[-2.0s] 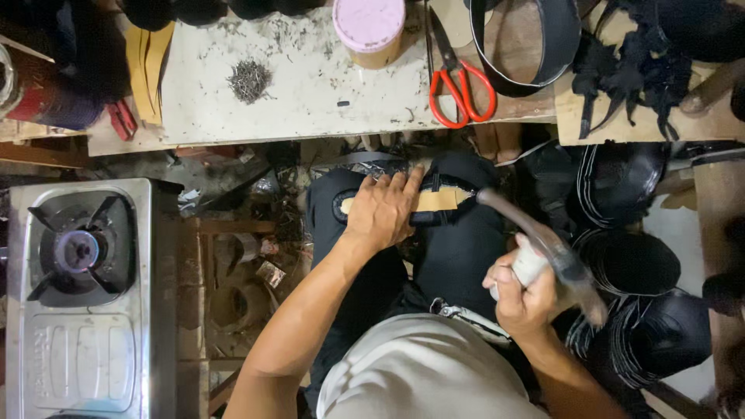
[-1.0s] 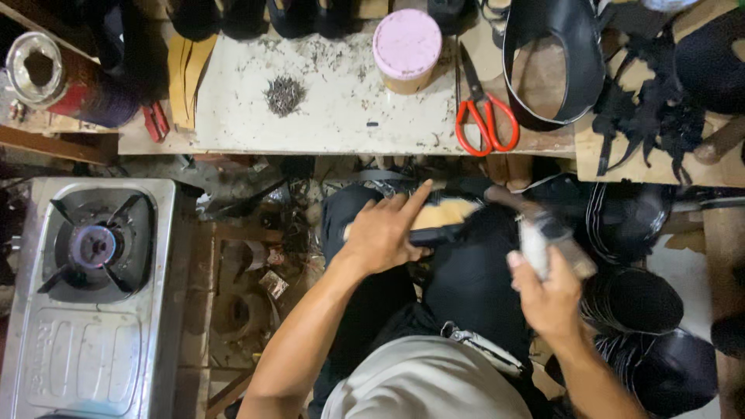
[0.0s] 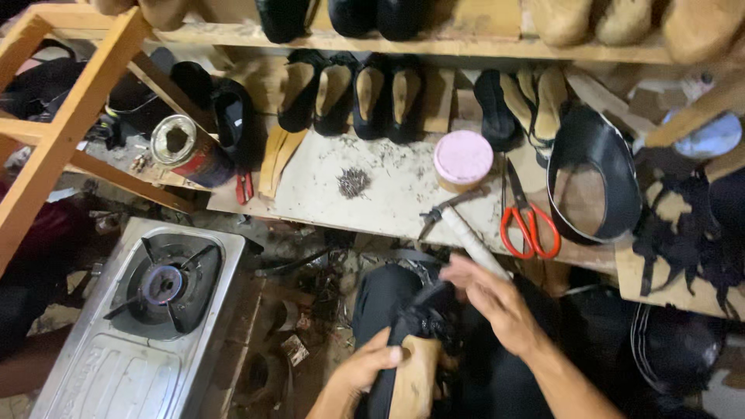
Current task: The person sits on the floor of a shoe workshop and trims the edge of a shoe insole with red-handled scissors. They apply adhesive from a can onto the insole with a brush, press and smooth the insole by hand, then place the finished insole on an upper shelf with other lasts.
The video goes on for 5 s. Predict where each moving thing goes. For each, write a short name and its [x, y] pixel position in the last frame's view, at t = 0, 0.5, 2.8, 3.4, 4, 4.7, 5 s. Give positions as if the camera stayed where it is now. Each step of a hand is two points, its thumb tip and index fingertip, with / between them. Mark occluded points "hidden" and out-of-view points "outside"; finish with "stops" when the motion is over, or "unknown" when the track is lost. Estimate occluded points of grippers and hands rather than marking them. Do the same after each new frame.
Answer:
black shoe on a wooden last: [416, 355] [465, 333] hidden hidden hidden hidden hidden
black leather shoe upper: [594, 175] [594, 175] [594, 175] [594, 175] [726, 227] outside outside
left hand: [402, 355]/[426, 325] [444, 368]/[437, 326] [249, 120]/[226, 99] [409, 307]/[411, 298] [408, 311]/[413, 302] [399, 307]/[405, 298] [398, 306]/[405, 297]
right hand: [470, 290]/[455, 264] [493, 288]/[497, 272] [478, 342]/[480, 329] [563, 279]/[580, 259] [742, 327]/outside [638, 346]/[658, 326] outside

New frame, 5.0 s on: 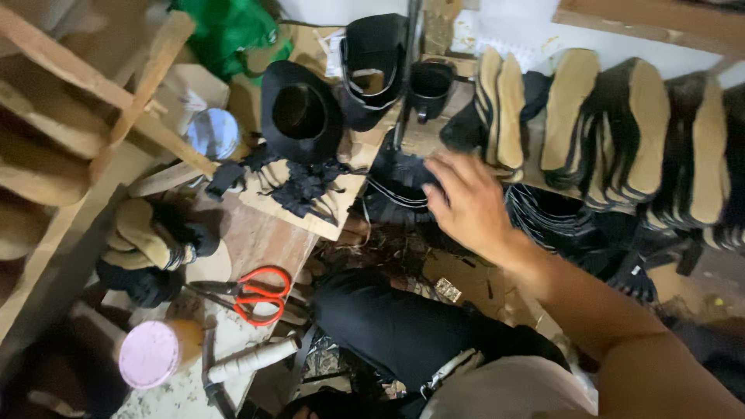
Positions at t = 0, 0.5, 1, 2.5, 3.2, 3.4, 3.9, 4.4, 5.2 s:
tan insole with black edge: [145, 233] [145, 233] [145, 233] [202, 236] [202, 192] [206, 204] [303, 211] [305, 272] [303, 377]
tan insole with black edge: [126, 250] [126, 250] [126, 250] [180, 254] [224, 213] [233, 219] [238, 217] stops
wooden shoe last: outside outside outside outside outside outside outside [328, 376] [322, 363]
left hand: [309, 400]/[300, 391] [313, 394]/[305, 386] [297, 391]/[287, 384] [255, 344]/[213, 317] outside outside outside outside/[285, 412] outside/[279, 410]
right hand: [427, 191]/[428, 163] [371, 254]/[361, 233] [193, 262]/[176, 241] [259, 273]/[245, 259] [262, 228]/[245, 214] [261, 229]/[243, 213] [329, 188]/[338, 168] [308, 324]/[294, 318] [300, 415]/[281, 417]

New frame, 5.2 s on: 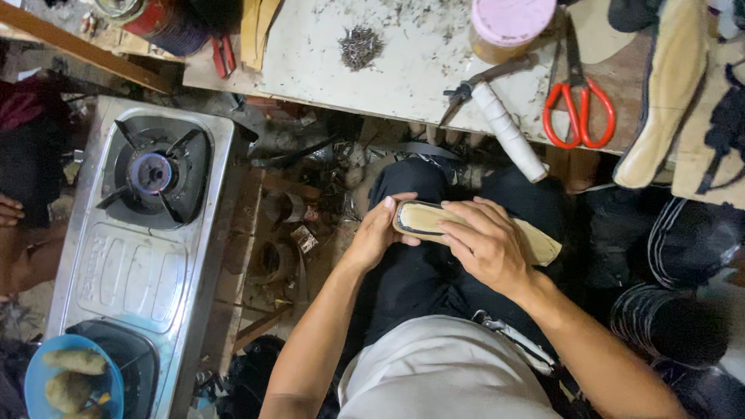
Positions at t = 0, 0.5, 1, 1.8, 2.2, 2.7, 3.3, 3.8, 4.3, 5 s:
tan insole with black edge: [477, 230] [474, 228] [469, 245] [466, 261] [481, 234] [482, 222] [481, 212] stops
wooden shoe last: [475, 235] [474, 232] [466, 228] [466, 242] [479, 235] [482, 222] [481, 215] stops
left hand: [389, 198]/[416, 196] [406, 210]/[412, 192] [402, 239]/[397, 215] [391, 248]/[391, 218] [425, 224]/[420, 203] [431, 214]/[426, 195] [423, 205]/[417, 187] [423, 202]/[417, 185] [425, 201]/[420, 184] [429, 201]/[423, 183]
right hand: [448, 241]/[444, 222] [441, 237]/[436, 220] [528, 257]/[545, 217] [518, 279]/[531, 255] [508, 254]/[519, 235] [479, 237]/[489, 218] [397, 66]/[399, 54] [379, 41]/[379, 40] [391, 38]/[392, 33] [392, 30]/[388, 15]

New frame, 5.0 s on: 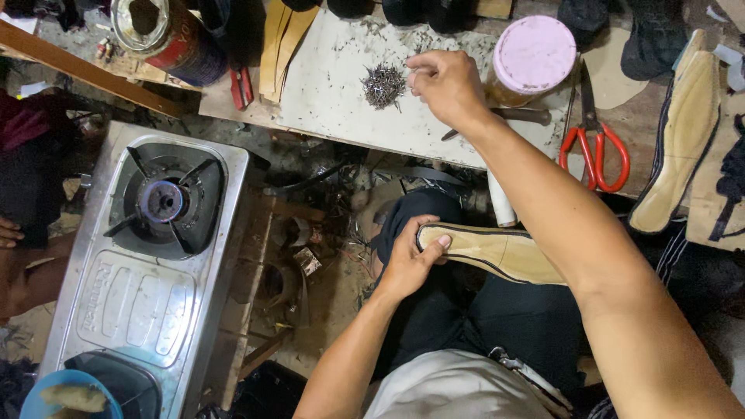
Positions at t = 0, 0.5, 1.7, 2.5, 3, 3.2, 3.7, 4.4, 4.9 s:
hammer with white wrapped handle: [498, 186] [498, 186] [498, 186] [498, 186] [498, 186] [498, 186] [498, 186] [500, 151] [483, 276]
right hand: [414, 75]/[409, 61] [412, 78]/[419, 82] [410, 90]/[415, 92] [438, 229]/[443, 228] [429, 228]/[432, 227] [429, 229]/[432, 227] [427, 233]/[429, 232] [489, 172]/[505, 128] [486, 304]/[481, 295]

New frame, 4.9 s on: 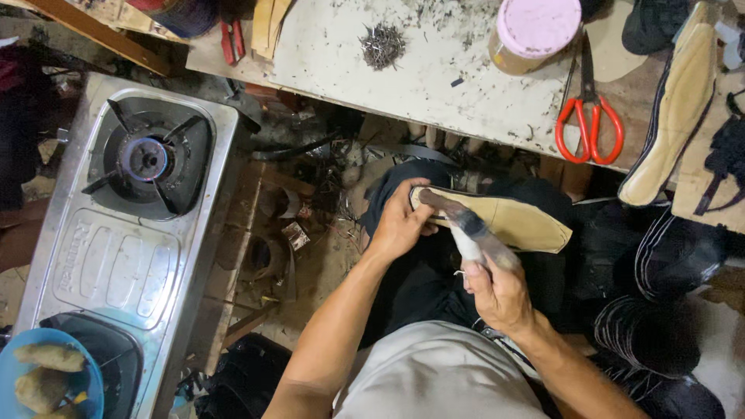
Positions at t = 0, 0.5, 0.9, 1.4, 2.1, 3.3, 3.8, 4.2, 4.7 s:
hammer with white wrapped handle: [471, 242] [492, 255] [490, 204] [454, 89] [474, 101] stops
tan insole with black edge: [495, 219] [497, 218] [479, 217] [486, 215] [484, 211] [503, 210] stops
wooden shoe last: [495, 221] [497, 220] [479, 219] [486, 217] [484, 213] [505, 213] stops
right hand: [473, 268]/[469, 260] [478, 270]/[473, 256] [493, 223]/[501, 188] [472, 114]/[468, 90] [397, 57]/[404, 56] [420, 194]/[417, 183] [418, 192]/[416, 183] [420, 194]/[417, 185] [416, 198]/[411, 189]

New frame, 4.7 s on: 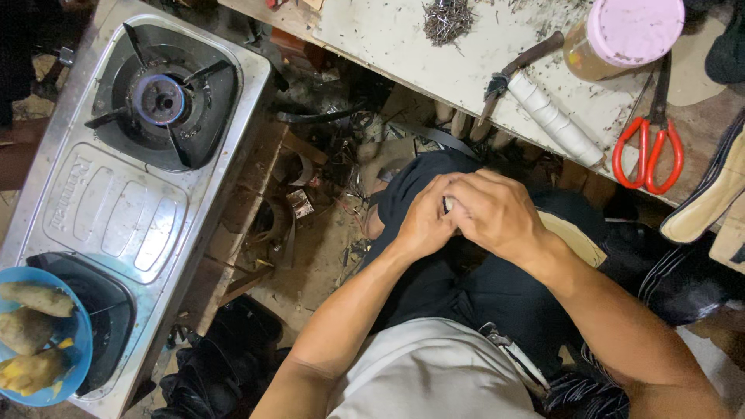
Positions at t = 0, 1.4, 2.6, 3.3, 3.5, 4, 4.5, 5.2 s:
hammer with white wrapped handle: [547, 112] [518, 243] [534, 270] hidden hidden hidden hidden [548, 366]
tan insole with black edge: [540, 229] [536, 234] [532, 235] [540, 281] [536, 282] [508, 302] [508, 293] [474, 263]
wooden shoe last: [540, 232] [535, 236] [531, 238] [546, 262] [540, 262] [512, 291] [512, 285] [474, 265]
left hand: [461, 205]/[463, 176] [474, 205]/[466, 182] [468, 210]/[466, 182] [465, 266]/[460, 239] [461, 290]/[455, 261] [507, 308]/[513, 264] [509, 294]/[512, 269] [482, 227]/[483, 218]
right hand: [455, 203]/[452, 192] [515, 264]/[519, 234] [520, 286]/[527, 262] [564, 339]/[590, 304] [568, 296]/[595, 270] [497, 316]/[524, 283] [497, 306]/[519, 272] [487, 91]/[489, 76]

